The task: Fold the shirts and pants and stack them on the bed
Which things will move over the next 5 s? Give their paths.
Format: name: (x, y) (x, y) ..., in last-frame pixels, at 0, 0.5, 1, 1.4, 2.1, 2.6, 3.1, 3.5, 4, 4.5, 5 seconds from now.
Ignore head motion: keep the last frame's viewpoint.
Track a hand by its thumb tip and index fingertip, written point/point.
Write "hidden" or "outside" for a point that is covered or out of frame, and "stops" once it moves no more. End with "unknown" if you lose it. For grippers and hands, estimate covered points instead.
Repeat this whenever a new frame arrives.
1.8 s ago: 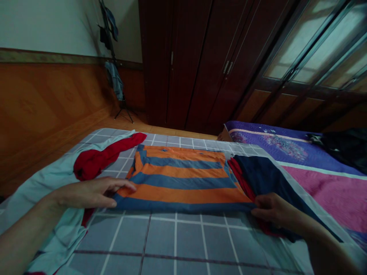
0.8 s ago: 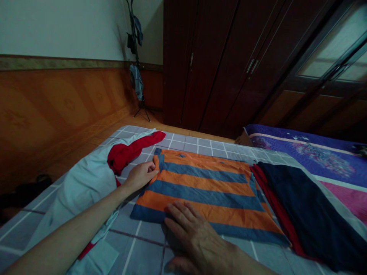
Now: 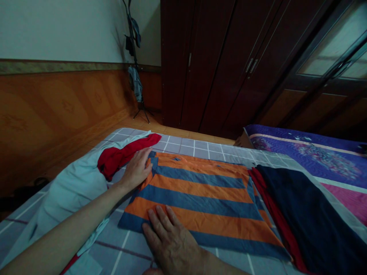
left hand: (151, 163)/(154, 150) (162, 178)/(164, 163) (168, 168)/(169, 160) (183, 170)/(184, 164) (182, 170)/(184, 162) (183, 171)/(185, 160) (183, 172)/(184, 161) (183, 172)/(184, 161) (216, 189)/(221, 174) (209, 181)/(211, 165) (160, 185)/(163, 167)
right hand: outside/(144, 226) (152, 252)/(143, 226) (150, 253)/(144, 226) (148, 245)/(143, 227) (142, 240)/(142, 228) (151, 238)/(149, 223) (230, 171)/(229, 172) (230, 169)/(228, 170) stops

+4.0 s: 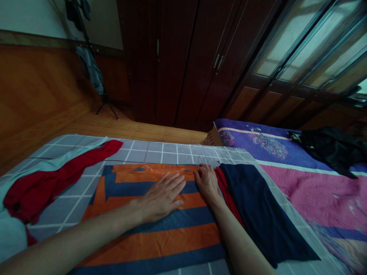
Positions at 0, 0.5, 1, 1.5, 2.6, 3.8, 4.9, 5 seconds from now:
orange and blue striped shirt: (161, 223) (161, 223) (161, 223) (161, 223) (161, 223) (164, 206) (105, 225) (109, 211)
left hand: (180, 200)/(186, 182) (175, 191)/(178, 171) (116, 208)/(121, 183) (122, 244)/(127, 203) (122, 242)/(124, 198) (120, 241)/(127, 200) (81, 184)/(93, 181) (84, 184)/(96, 181)
right hand: (196, 171)/(196, 173) (198, 170)/(197, 172) (196, 170)/(197, 172) (125, 235)/(131, 202) (118, 221)/(130, 190) (218, 216)/(223, 213) (122, 201)/(126, 184) (93, 220)/(90, 206)

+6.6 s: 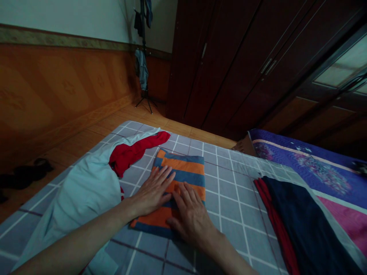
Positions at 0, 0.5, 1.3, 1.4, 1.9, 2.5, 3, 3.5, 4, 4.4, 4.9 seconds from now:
left hand: (171, 192)/(176, 174) (177, 217)/(181, 185) (177, 228)/(181, 187) (177, 228)/(180, 188) (176, 226)/(181, 187) (177, 225)/(180, 186) (177, 230)/(180, 185) (176, 237)/(180, 186) (175, 233)/(179, 181) (173, 228)/(181, 182) (159, 172)/(155, 158)
right hand: (173, 217)/(172, 195) (184, 220)/(182, 198) (172, 170)/(176, 159) (167, 169)/(170, 159) (166, 164)/(169, 153) (184, 184)/(192, 166) (185, 250)/(190, 214) (185, 190)/(188, 173) (173, 182)/(173, 167) (201, 202)/(206, 184) (197, 228)/(197, 213)

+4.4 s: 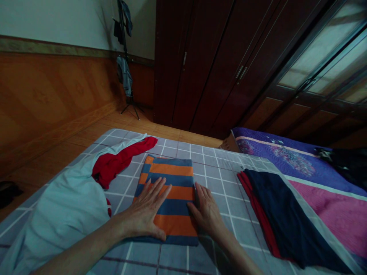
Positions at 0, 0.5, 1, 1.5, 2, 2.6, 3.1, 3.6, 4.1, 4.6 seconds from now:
orange and blue striped shirt: (166, 196) (166, 198) (190, 208) (189, 209) (188, 206) (281, 226) (286, 209) (288, 201) (294, 218) (293, 218)
left hand: (164, 231)/(170, 185) (148, 177)/(143, 164) (164, 192)/(159, 176) (164, 192)/(159, 177) (165, 193)/(160, 180) (164, 193)/(155, 177) stops
right hand: (191, 201)/(194, 183) (188, 226)/(188, 212) (224, 207)/(217, 203) (221, 217)/(216, 212) (196, 226)/(197, 221) (301, 220)/(297, 207) unknown

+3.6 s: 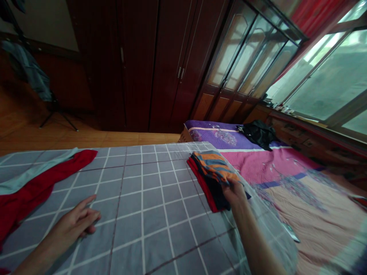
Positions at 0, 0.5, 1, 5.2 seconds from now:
orange and blue striped shirt: (217, 168) (222, 178) (220, 167) (220, 167)
red printed T-shirt: (28, 196) (28, 196) (28, 196) (107, 210)
right hand: (227, 175)/(231, 171) (231, 188)/(233, 186) (243, 192)/(264, 190) (169, 169)/(168, 172)

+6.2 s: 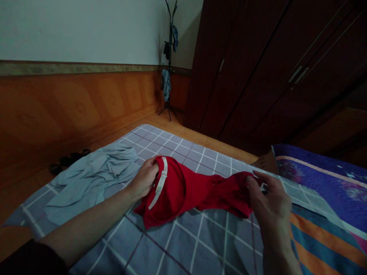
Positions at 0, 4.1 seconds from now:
red printed T-shirt: (192, 189) (184, 208)
left hand: (167, 162)/(167, 165) (141, 191)/(147, 189)

